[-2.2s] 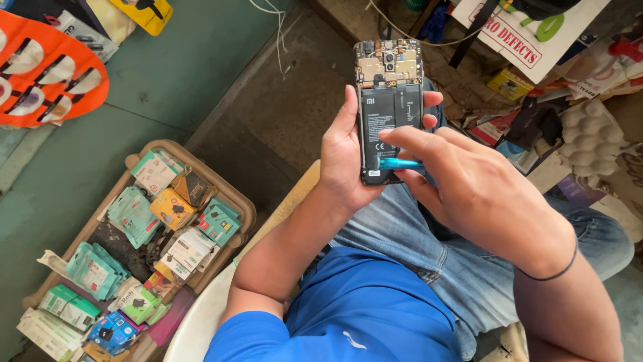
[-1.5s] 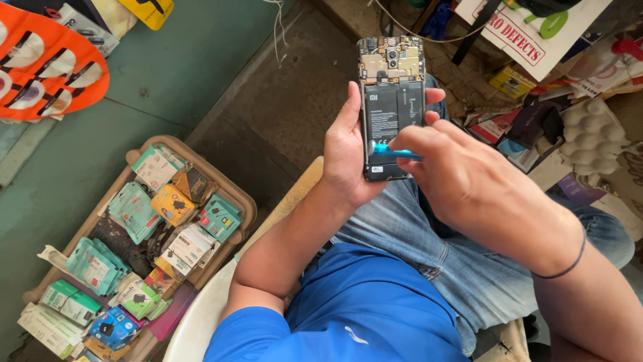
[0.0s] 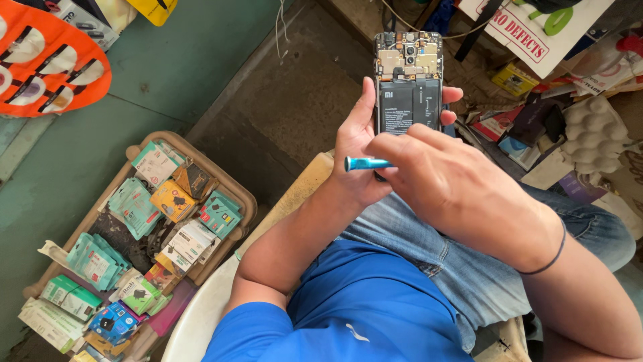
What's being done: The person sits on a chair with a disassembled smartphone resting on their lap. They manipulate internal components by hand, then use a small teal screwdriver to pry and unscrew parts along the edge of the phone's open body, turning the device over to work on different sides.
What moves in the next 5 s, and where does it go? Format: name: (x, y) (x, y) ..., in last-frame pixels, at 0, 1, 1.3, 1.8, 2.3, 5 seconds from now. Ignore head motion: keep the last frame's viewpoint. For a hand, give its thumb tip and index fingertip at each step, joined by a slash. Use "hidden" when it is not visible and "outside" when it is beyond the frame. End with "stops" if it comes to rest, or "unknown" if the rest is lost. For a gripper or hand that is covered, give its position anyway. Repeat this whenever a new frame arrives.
opened smartphone with exposed battery: (409, 106) (408, 105) (408, 106) (407, 105) (401, 102) (378, 123)
small teal screwdriver: (380, 164) (413, 149) (420, 168) (400, 169) (375, 172) hidden
left hand: (362, 76)/(434, 82) (359, 74)/(434, 82) (361, 74)/(434, 83) (360, 75)/(435, 90) (356, 75)/(429, 85) (338, 95)/(401, 93)
right hand: (391, 185)/(376, 146) (409, 167)/(418, 131) (415, 180)/(395, 162) (409, 171)/(386, 163) (395, 179)/(379, 159) unknown

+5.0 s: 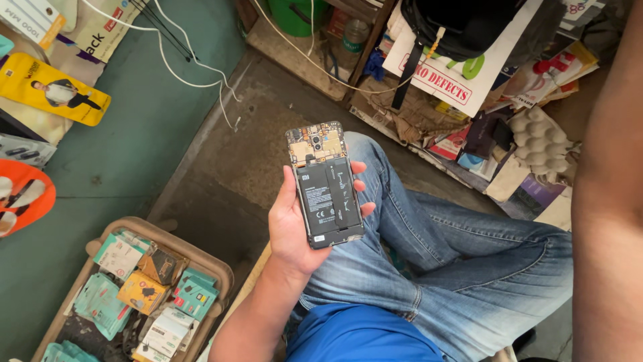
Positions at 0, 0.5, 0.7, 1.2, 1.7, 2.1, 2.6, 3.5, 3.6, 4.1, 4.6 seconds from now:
opened smartphone with exposed battery: (325, 185) (325, 185) (326, 185) (338, 183) (344, 182) (342, 182) (340, 183) (327, 178) (322, 176) (319, 172) (319, 171)
small teal screwdriver: hidden hidden hidden (500, 144) (415, 275) (397, 276) (362, 272) (359, 250) (353, 248) (339, 224) (333, 223)
left hand: (281, 165)/(341, 154) (282, 166)/(340, 153) (283, 165)/(342, 153) (292, 163)/(359, 156) (295, 161)/(367, 163) (294, 162)/(365, 158) (294, 162)/(360, 158) (276, 161)/(345, 153) (273, 160)/(340, 151) (270, 156)/(331, 144) (270, 153)/(331, 143)

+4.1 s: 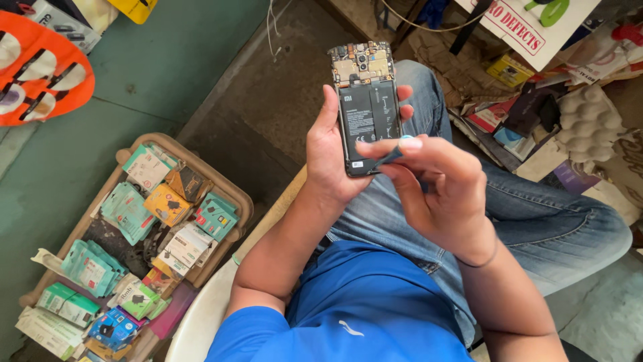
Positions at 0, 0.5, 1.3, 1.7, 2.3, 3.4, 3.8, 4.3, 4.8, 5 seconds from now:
small teal screwdriver: (391, 156) (390, 149) (394, 149) (398, 145) (397, 148) (387, 152) (387, 152) (403, 133) (408, 153) (396, 171)
left hand: (322, 85)/(388, 81) (323, 82)/(389, 79) (326, 83)/(395, 81) (325, 83)/(396, 82) (324, 80)/(391, 71) (318, 80)/(384, 70) (317, 79)/(384, 70) (319, 71)/(392, 75) (314, 77)/(387, 74) (315, 79)/(388, 70)
right hand: (380, 174)/(406, 139) (373, 173)/(416, 124) (384, 162)/(419, 125) (382, 168)/(427, 127) (382, 168)/(421, 136) (375, 174)/(411, 145) (376, 169)/(415, 139) (387, 150)/(436, 105) (395, 172)/(409, 117) (390, 179)/(386, 132)

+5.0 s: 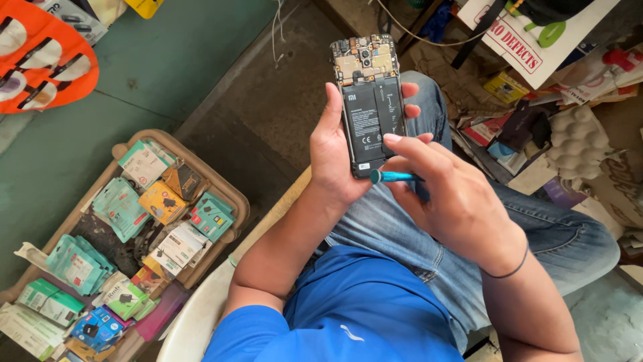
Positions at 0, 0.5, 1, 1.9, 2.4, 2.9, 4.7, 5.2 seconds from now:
opened smartphone with exposed battery: (370, 106) (367, 106) (372, 109) (375, 110) (372, 112) (367, 111) (353, 108) (348, 113)
small teal screwdriver: (401, 177) (373, 179) (389, 152) (386, 173) (387, 173) (379, 179) hidden hidden
left hand: (323, 84)/(395, 79) (322, 88)/(393, 80) (327, 89)/(396, 86) (331, 91)/(395, 81) (327, 98)/(396, 90) (321, 99)/(391, 91) (304, 91)/(375, 76) (300, 94)/(360, 73)
right hand: (393, 185)/(394, 138) (391, 185)/(370, 155) (385, 180)/(376, 136) (393, 190)/(379, 143) (389, 191)/(385, 144) (388, 196)/(383, 154) outside unknown

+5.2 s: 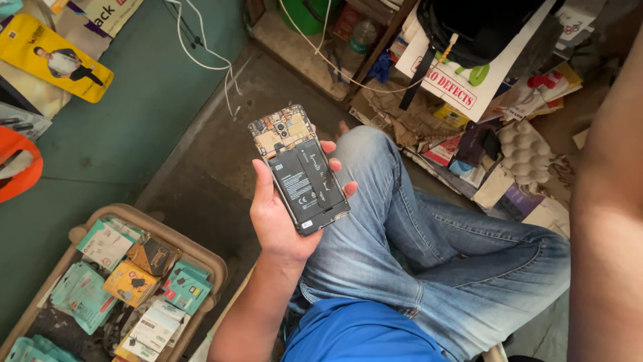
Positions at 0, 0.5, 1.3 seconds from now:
left hand: (250, 160)/(306, 131) (248, 160)/(303, 129) (242, 165)/(310, 144)

